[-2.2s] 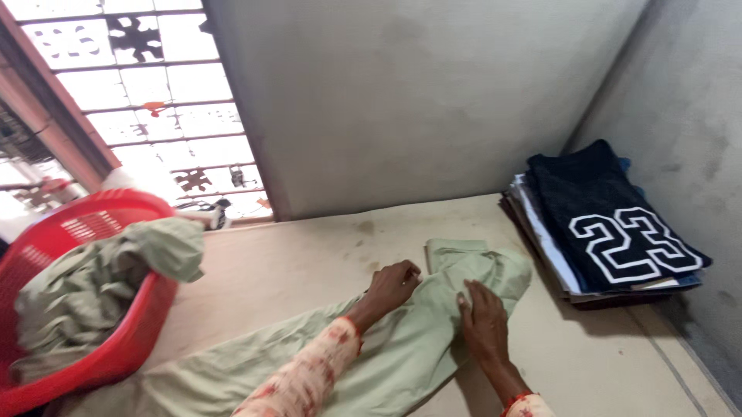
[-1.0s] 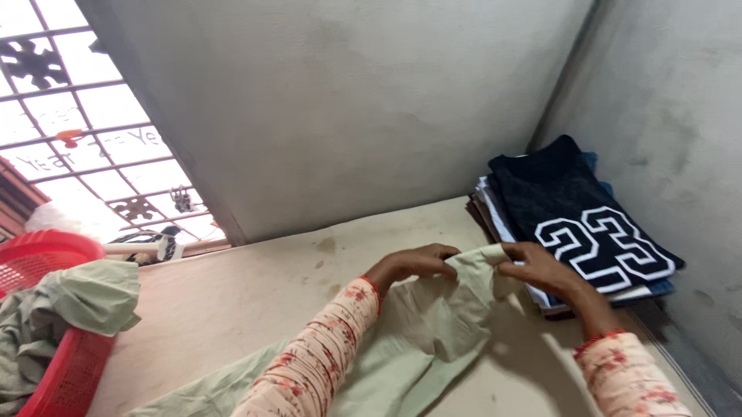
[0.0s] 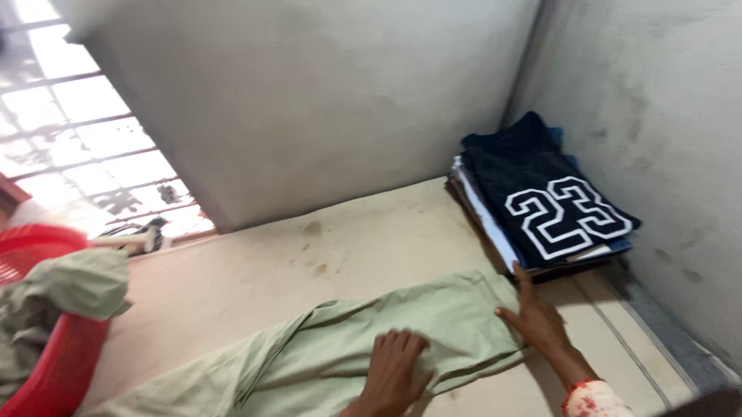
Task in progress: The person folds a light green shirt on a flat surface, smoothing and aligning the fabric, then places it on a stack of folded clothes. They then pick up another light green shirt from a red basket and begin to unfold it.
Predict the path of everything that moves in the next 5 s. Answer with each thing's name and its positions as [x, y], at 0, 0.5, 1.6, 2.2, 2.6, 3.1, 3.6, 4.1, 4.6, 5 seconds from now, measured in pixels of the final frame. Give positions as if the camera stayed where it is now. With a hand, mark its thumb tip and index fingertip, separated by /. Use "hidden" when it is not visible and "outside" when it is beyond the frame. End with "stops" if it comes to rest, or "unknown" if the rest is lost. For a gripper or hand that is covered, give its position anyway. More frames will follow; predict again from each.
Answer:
light green garment with elastic waistband: [325, 359] [282, 398] [301, 403] [320, 395] [307, 390] [288, 409] [296, 392] [298, 386] [263, 401] outside
left hand: [428, 375]/[425, 348] outside/[363, 405] outside/[431, 396] [303, 333]/[305, 316] [299, 332]/[289, 306] [346, 403]/[323, 367] [490, 409]/[467, 353] [502, 386]/[473, 336] [384, 298]/[431, 309] [298, 324]/[339, 338]
right hand: [497, 312]/[521, 264] [509, 302]/[502, 293] [487, 340]/[485, 311] [341, 325]/[334, 301] [335, 312]/[326, 289] [431, 342]/[439, 310] [504, 316]/[532, 295] [515, 279]/[526, 260] [426, 298]/[437, 267] [328, 369]/[333, 324]

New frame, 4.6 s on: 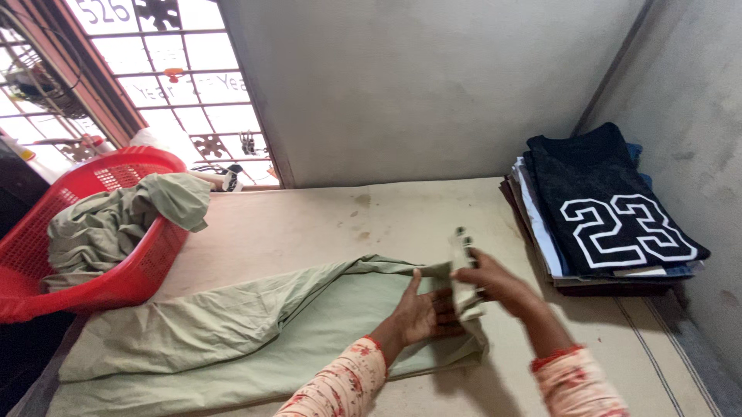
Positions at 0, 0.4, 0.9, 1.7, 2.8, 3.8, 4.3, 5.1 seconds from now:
light green garment with elastic waistband: [296, 324] [276, 341] [276, 342] [276, 341] [271, 345] [257, 347] [268, 344] [245, 330]
left hand: [415, 269]/[458, 291] [335, 272]/[368, 295] [341, 290]/[347, 304] [312, 290]/[315, 281] [296, 293]/[293, 297] [381, 274]/[375, 275] [310, 318]/[314, 304] [177, 377]/[164, 340]
right hand: [456, 274]/[473, 253] [353, 317]/[364, 281] [326, 333]/[340, 312] [354, 309]/[361, 298] [301, 323]/[311, 304] [361, 334]/[378, 298] [345, 307]/[355, 275] [262, 335]/[251, 309]

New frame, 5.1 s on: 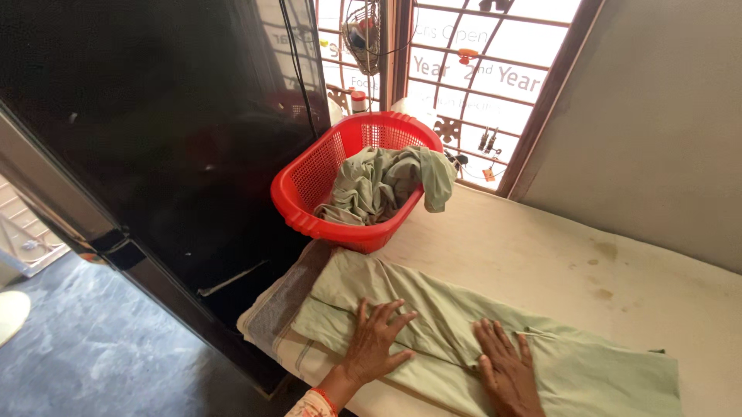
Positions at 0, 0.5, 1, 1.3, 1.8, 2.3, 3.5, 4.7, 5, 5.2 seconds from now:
light green garment with elastic waistband: [475, 345] [489, 350] [482, 340] [479, 338] [473, 333] [475, 333] [481, 334] [488, 357] [527, 379] [543, 392]
left hand: [411, 356]/[411, 316] [383, 349]/[382, 342] [320, 311]/[335, 301] [317, 315]/[329, 305] [330, 255]/[328, 255] [327, 251]/[327, 240] [333, 282]/[322, 279] [381, 295]/[381, 267] [509, 375]/[478, 306] outside/[536, 359]
right hand: [483, 357]/[479, 324] [490, 347]/[487, 326] [381, 328]/[380, 297] [377, 307]/[383, 287] [342, 301]/[358, 267] [339, 305]/[363, 267] [325, 312]/[328, 275] [430, 303]/[420, 295] [525, 321]/[492, 314] [564, 356]/[549, 362]

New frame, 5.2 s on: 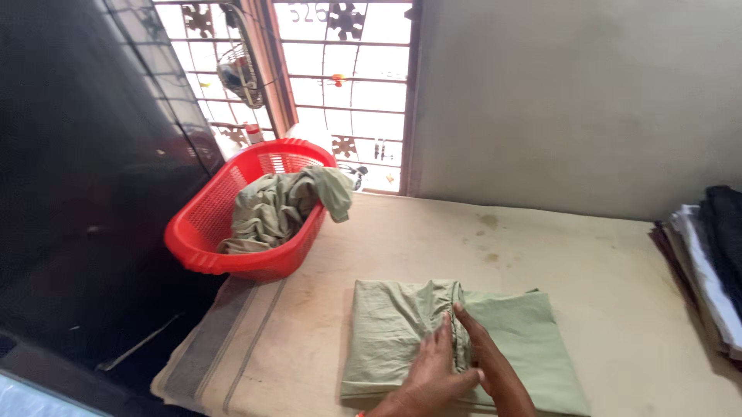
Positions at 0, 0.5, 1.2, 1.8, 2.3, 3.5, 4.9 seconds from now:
left hand: [478, 377]/[439, 316] [393, 333]/[381, 299] [463, 359]/[440, 317] [463, 340]/[460, 303] [455, 328]/[434, 292] [480, 334]/[465, 299] [455, 343]/[438, 306]
right hand: [458, 306]/[456, 317] [434, 327]/[470, 310] [538, 331]/[558, 317] [462, 345]/[470, 310] [498, 327]/[520, 308] [485, 312]/[504, 283] [496, 340]/[514, 311]

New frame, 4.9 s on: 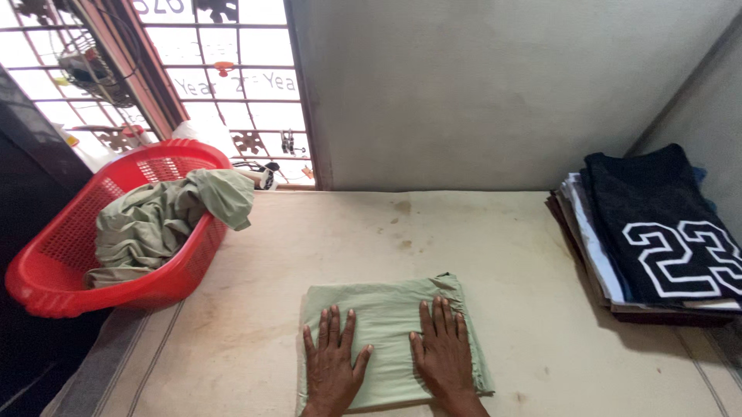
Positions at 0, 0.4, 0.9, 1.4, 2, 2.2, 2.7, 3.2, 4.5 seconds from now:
light green garment with elastic waistband: [391, 344] [391, 344] [391, 344] [381, 333] [381, 330] [386, 323] [414, 318] [419, 321] [490, 275]
left hand: [370, 345]/[349, 310] [361, 345]/[344, 311] [349, 348]/[337, 308] [332, 334]/[310, 298] [320, 321]/[300, 315] [318, 308]/[311, 300] [353, 285]/[336, 260] [398, 298]/[396, 266] [440, 229]/[431, 210]
right hand: [412, 333]/[427, 300] [409, 332]/[421, 300] [413, 326]/[420, 297] [437, 304]/[472, 289] [435, 311]/[458, 308] [445, 293]/[464, 295] [486, 305]/[513, 288] [425, 307]/[441, 279] [580, 299]/[589, 298]

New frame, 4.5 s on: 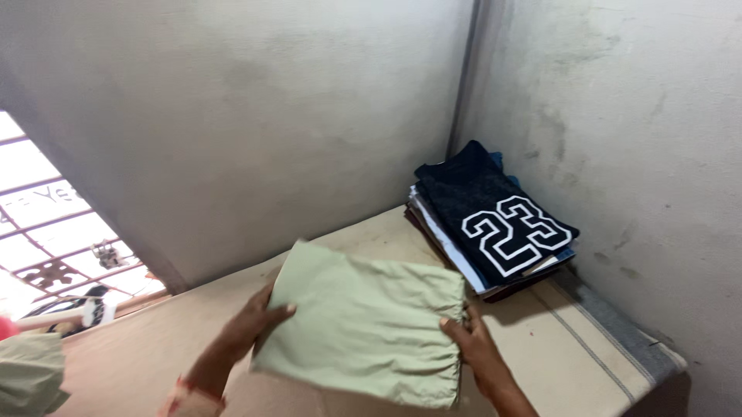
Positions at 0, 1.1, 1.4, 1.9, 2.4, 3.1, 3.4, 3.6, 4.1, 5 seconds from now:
light green garment with elastic waistband: [365, 324] [507, 204] [497, 208] stops
left hand: [296, 306]/[291, 283] [465, 153]/[471, 126] [507, 164]/[505, 151] [507, 185]/[501, 162] [508, 190]/[497, 162] [511, 184]/[499, 161] [515, 188]/[508, 166] [512, 190]/[505, 169] [500, 199]/[492, 176] [236, 253]/[222, 215]
right hand: [441, 317]/[455, 304] [554, 235]/[588, 242] [547, 211]/[571, 192] [488, 230]/[541, 208] [496, 240]/[549, 217] [491, 236]/[546, 212] [486, 234]/[536, 209] [486, 236]/[535, 211] [489, 234]/[530, 209] [251, 273]/[252, 219]

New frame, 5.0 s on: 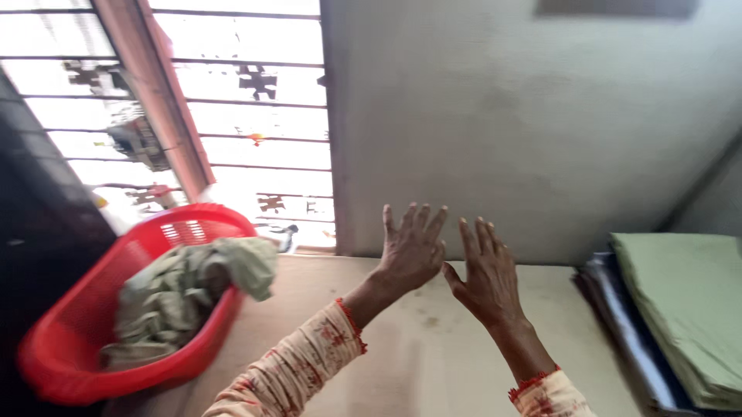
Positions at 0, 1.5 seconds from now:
light green shirt: [185, 295] [253, 232]
left hand: [439, 246]/[439, 210] [295, 174]/[311, 153]
right hand: [444, 268]/[465, 223] [282, 217]/[366, 154]

